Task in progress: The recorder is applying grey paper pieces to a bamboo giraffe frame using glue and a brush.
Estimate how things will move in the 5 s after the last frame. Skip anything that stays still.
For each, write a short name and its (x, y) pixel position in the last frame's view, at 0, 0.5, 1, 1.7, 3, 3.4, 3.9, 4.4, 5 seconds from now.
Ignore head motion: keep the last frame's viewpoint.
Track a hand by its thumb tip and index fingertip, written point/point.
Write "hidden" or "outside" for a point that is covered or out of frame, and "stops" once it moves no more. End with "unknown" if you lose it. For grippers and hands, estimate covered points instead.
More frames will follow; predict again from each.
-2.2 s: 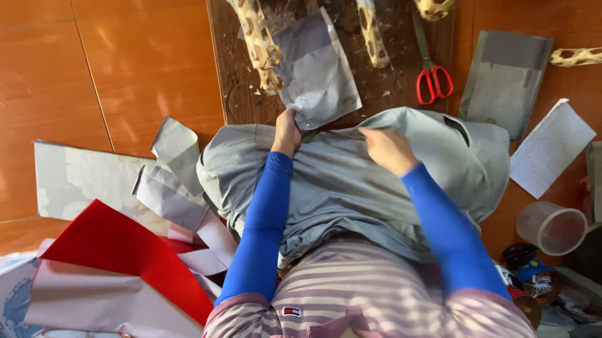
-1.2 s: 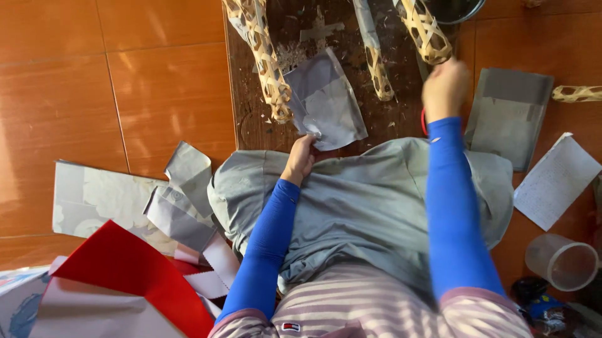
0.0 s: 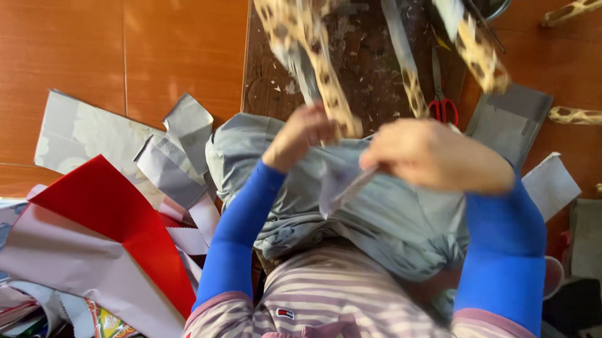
grey paper sheet with dark band: (340, 186) (321, 115) (324, 121) (311, 102) (316, 82) (312, 89) (311, 89) (310, 89) (311, 70)
woven bamboo giraffe frame: (329, 23) outside outside outside (319, 34) (321, 32) (318, 32) stops
left hand: (331, 116)/(340, 107) (266, 99)/(285, 107) (297, 42)/(293, 19) (288, 74)/(266, 53) (344, 77)/(312, 53) (342, 81)/(334, 69) (340, 83)/(331, 69) (335, 77)/(329, 70) (326, 73)/(329, 67)
right hand: (383, 166)/(363, 160) (309, 34)/(322, 39) (303, 27)/(315, 35) (304, 63)/(320, 37) (334, 144)/(332, 134) (356, 107)/(327, 108) (349, 98)/(343, 93) (345, 72)/(343, 73) (333, 126)/(334, 104)

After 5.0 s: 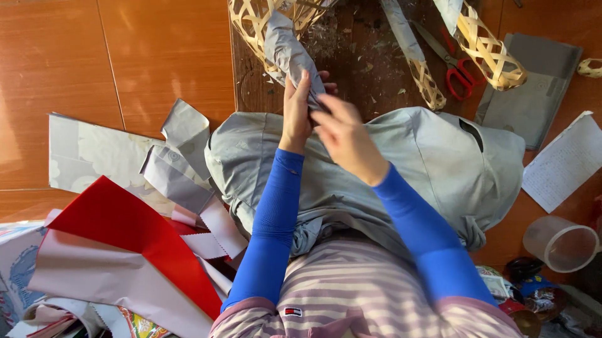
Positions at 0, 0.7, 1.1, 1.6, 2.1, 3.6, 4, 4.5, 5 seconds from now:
grey paper sheet with dark band: (293, 64) (298, 46) (274, 2) outside stops
woven bamboo giraffe frame: (292, 21) (291, 17) outside stops
creased grey paper offcut: (179, 157) (179, 157) (179, 157) (169, 164) (163, 147) (557, 159) (517, 202) stops
left hand: (306, 73)/(308, 65) (248, 95)/(251, 83) (150, 163)/(150, 162) (170, 180)/(144, 192) (146, 159)/(145, 159) (210, 143)/(203, 145) (197, 148)/(193, 150) (198, 165)/(198, 161) (216, 150)/(211, 153)
right hand: (318, 132)/(316, 109) (324, 115)/(329, 75) outside (367, 101)/(370, 105) (367, 108)/(363, 115) (519, 173)/(556, 182) (534, 108)/(545, 97) (433, 97)/(438, 84) (437, 80)/(441, 66)

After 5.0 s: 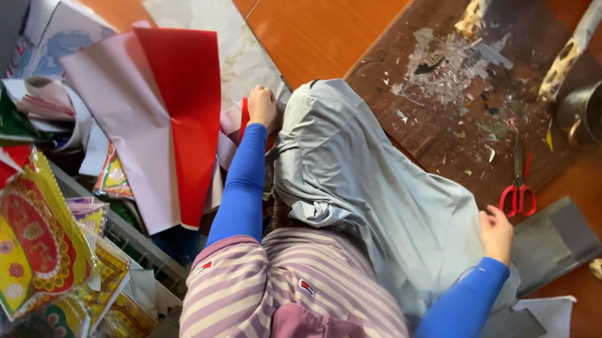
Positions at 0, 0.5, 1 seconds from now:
left hand: (276, 99)/(271, 96) (277, 96)/(273, 92) (260, 93)/(258, 85)

